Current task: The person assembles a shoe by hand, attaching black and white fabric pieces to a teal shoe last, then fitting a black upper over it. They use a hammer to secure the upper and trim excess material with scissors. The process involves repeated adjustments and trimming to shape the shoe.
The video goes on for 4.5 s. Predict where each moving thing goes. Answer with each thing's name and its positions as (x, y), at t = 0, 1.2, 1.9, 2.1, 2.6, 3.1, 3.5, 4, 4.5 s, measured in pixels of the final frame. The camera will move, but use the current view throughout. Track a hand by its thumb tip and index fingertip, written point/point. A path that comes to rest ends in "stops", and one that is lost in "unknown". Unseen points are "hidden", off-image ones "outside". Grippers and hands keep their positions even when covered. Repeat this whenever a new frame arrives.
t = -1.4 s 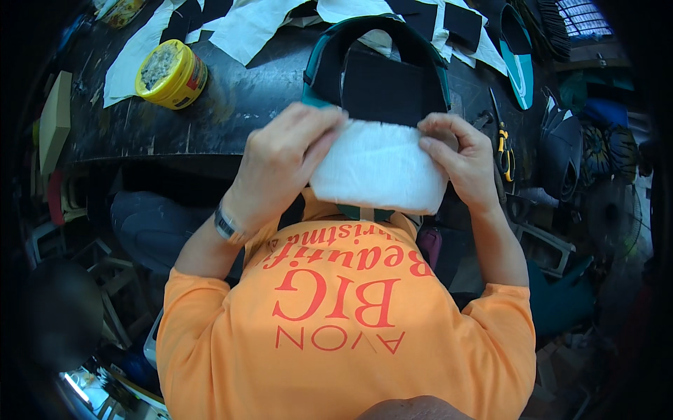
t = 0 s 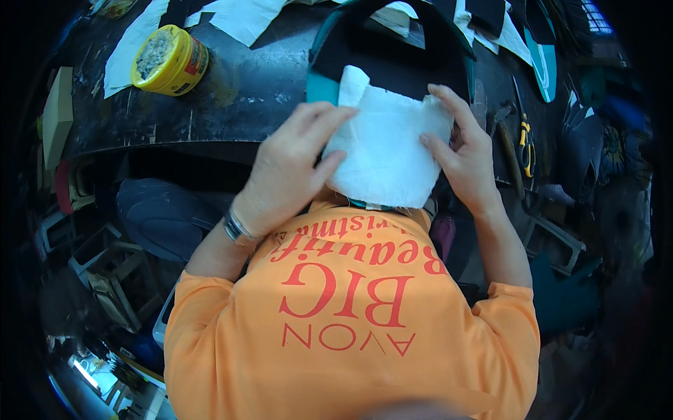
white fabric lining piece: (387, 145) (384, 144) (384, 142) (383, 143) (384, 142) (390, 145) (392, 142) (390, 143) (400, 141)
left hand: (336, 153)/(351, 111) (332, 130)/(337, 101) (334, 139)/(335, 104) (334, 137)/(336, 98) (333, 141)/(332, 103) (357, 142)/(358, 110) (407, 156)/(408, 93) unknown
right hand: (428, 136)/(432, 92) (445, 132)/(444, 121) (444, 131)/(442, 118) (443, 131)/(442, 118) (443, 127)/(443, 114) (441, 126)/(441, 112) (442, 131)/(437, 118) (449, 130)/(443, 117) (471, 120)/(467, 95)

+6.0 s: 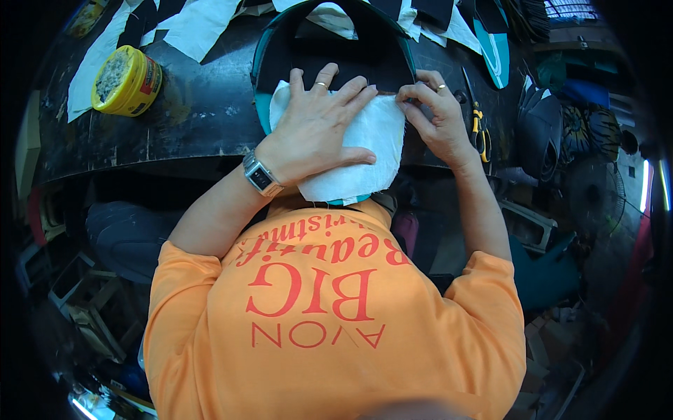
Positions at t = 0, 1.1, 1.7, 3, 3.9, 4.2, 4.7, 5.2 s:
black and teal shoe upper: (336, 68) (357, 74) (346, 71) (324, 96) (336, 91) (326, 89) (347, 85) (347, 82)
white fabric lining piece: (357, 142) (394, 143) (414, 127) (380, 148) (369, 144) (349, 135) (357, 151) (348, 160)
wooden-handled hammer: (464, 140) (464, 140) (464, 140) (464, 140) (464, 140) (464, 140) (464, 140) (462, 113)
left hand: (369, 155)/(371, 88) (347, 135)/(359, 71) (328, 141)/(330, 99) (294, 141)/(291, 130) (290, 118)/(284, 106) (306, 185)/(316, 133) (295, 151)/(312, 112) (334, 21)/outside
right hand: (404, 104)/(400, 93) (402, 82)/(410, 28) (344, 122)/(336, 80) (332, 133)/(341, 79) (317, 188)/(289, 163) (343, 174)/(334, 152) (410, 86)/(424, 56) (459, 122)/(465, 107)

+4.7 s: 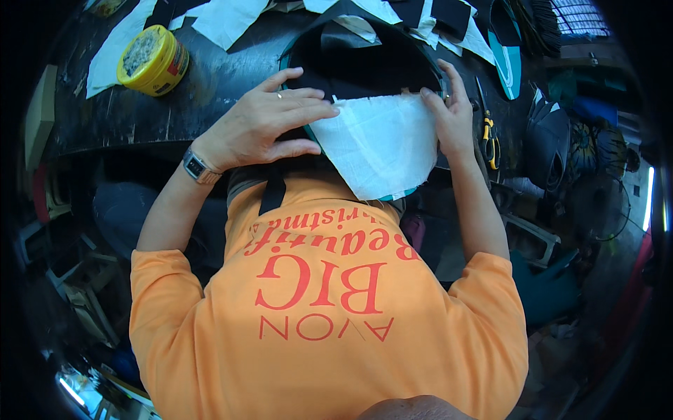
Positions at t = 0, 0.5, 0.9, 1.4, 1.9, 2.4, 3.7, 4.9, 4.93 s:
black and teal shoe upper: (368, 84) (368, 82) (367, 75) (375, 78) (374, 73) (361, 83) (347, 92) (370, 89) (370, 88)
white fabric lining piece: (379, 142) (367, 155) stops
wooden-handled hammer: (478, 155) (473, 120) (361, 103) (352, 92) (348, 62) (388, 97) (378, 73) (422, 62) (422, 61)
left hand: (315, 142)/(335, 106) (360, 23)/(362, 4) (349, 44)/(362, 12) (323, 50)/(342, 15) (318, 37)/(326, 8) (351, 38)/(355, 18) (372, 26)/(354, 15) (410, 35)/(375, 23) (406, 35)/(369, 20)
right hand: (426, 91)/(440, 63) (471, 129)/(477, 115) (371, 113)/(366, 87) (359, 109)/(362, 93) (349, 87)/(354, 74) (398, 115)/(399, 92) (381, 97)/(386, 80) (417, 83)/(425, 74) (418, 82)/(426, 73)

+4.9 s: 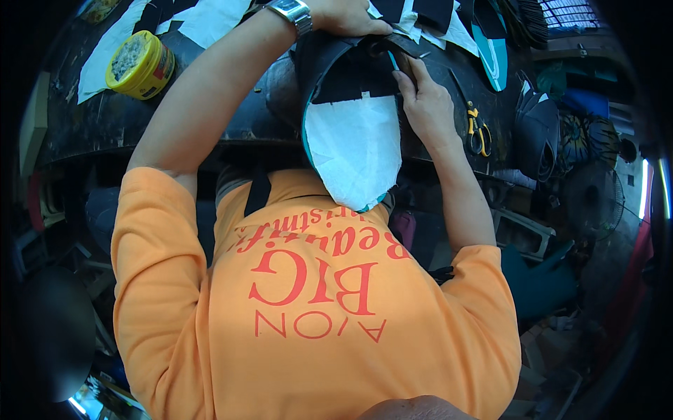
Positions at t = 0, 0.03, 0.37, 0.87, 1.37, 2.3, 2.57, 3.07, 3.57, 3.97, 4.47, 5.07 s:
black and teal shoe upper: (352, 84) (352, 83) (349, 86) (336, 92) (336, 78) (336, 83) (323, 90) (326, 91) (341, 91) (353, 90) stops
wooden-handled hammer: (403, 55) (403, 54) (427, 104) (390, 96) (393, 91) (349, 109) (376, 78) (347, 63) (462, 76) (438, 85) (429, 115) (445, 113)
left hand: (390, 29)/(356, 19) (386, 29)/(350, 17) (385, 24)/(353, 16) (351, 46)/(363, 25) (318, 115)/(326, 104) (272, 87)/(279, 55) (272, 92)/(293, 62) (265, 97)/(297, 63) (271, 99)/(304, 60) (290, 84)/(334, 49) (278, 86)/(314, 47) (290, 81)/(276, 42)
right hand: (399, 76)/(408, 68) (401, 76)/(409, 67) (424, 119)/(431, 106) (392, 119)/(393, 102) (389, 113)/(394, 103) (366, 122)/(363, 94) (369, 113)/(373, 85) (348, 95)/(353, 69) (439, 120)/(441, 93) (418, 117)/(421, 98) (421, 139)/(428, 121) (446, 127)/(454, 112)

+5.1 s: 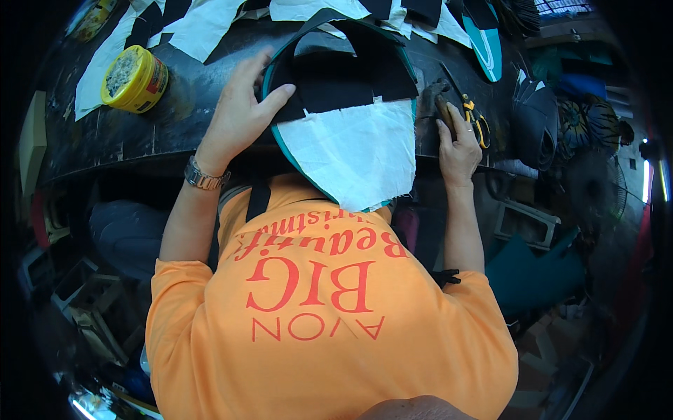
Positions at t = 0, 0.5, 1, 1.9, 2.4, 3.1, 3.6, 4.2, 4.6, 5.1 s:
black and teal shoe upper: (343, 90) (481, 66) (422, 113) (355, 110) (353, 108) (352, 124) (348, 123) stops
wooden-handled hammer: (442, 107) hidden hidden (454, 122) stops
left hand: (283, 86)/(266, 48) (362, 104)/(414, 19) (345, 138)/(406, 103) (369, 69)/(389, 32) (364, 75)/(402, 50) (372, 97)/(412, 40) (353, 94)/(378, 49) (348, 84)/(372, 55) (343, 81)/(363, 61) (346, 74)/(362, 54)
right hand: (443, 121)/(451, 106) (517, 105)/(437, 44) (494, 124)/(488, 108) (475, 136)/(479, 125) (473, 128)/(484, 114) (428, 103)/(454, 61) (396, 109)/(400, 96) (396, 106)/(400, 86) (407, 106)/(415, 77) (393, 111)/(400, 62)

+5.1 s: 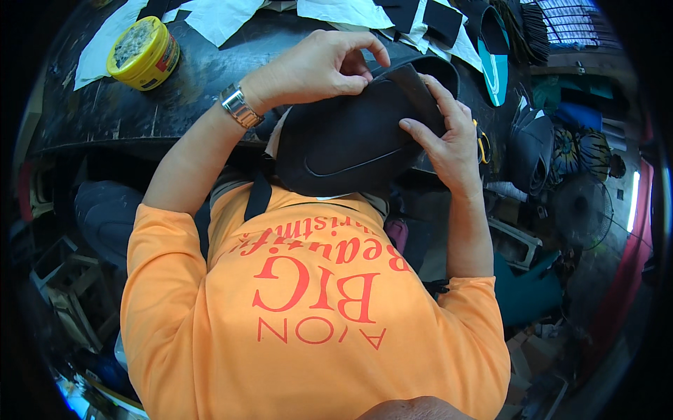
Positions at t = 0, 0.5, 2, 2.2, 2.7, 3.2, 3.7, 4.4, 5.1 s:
yellow-handled scissors: (482, 142) (482, 142) (471, 129) (471, 129) (476, 171) (457, 169) (447, 159) (447, 161) (445, 154)
left hand: (365, 82)/(383, 65) (358, 80)/(372, 62) (372, 108)/(379, 94) (369, 106)/(375, 97) (378, 104)/(389, 96) (378, 104)/(388, 95) (384, 106)/(392, 97) stops
right hand: (405, 125)/(419, 79) (406, 128)/(420, 80) (476, 148)/(485, 139) (474, 152)/(479, 144) (455, 197)/(471, 177) (442, 202)/(462, 173) (440, 198)/(453, 171) (437, 199)/(452, 179) (436, 190)/(454, 176)

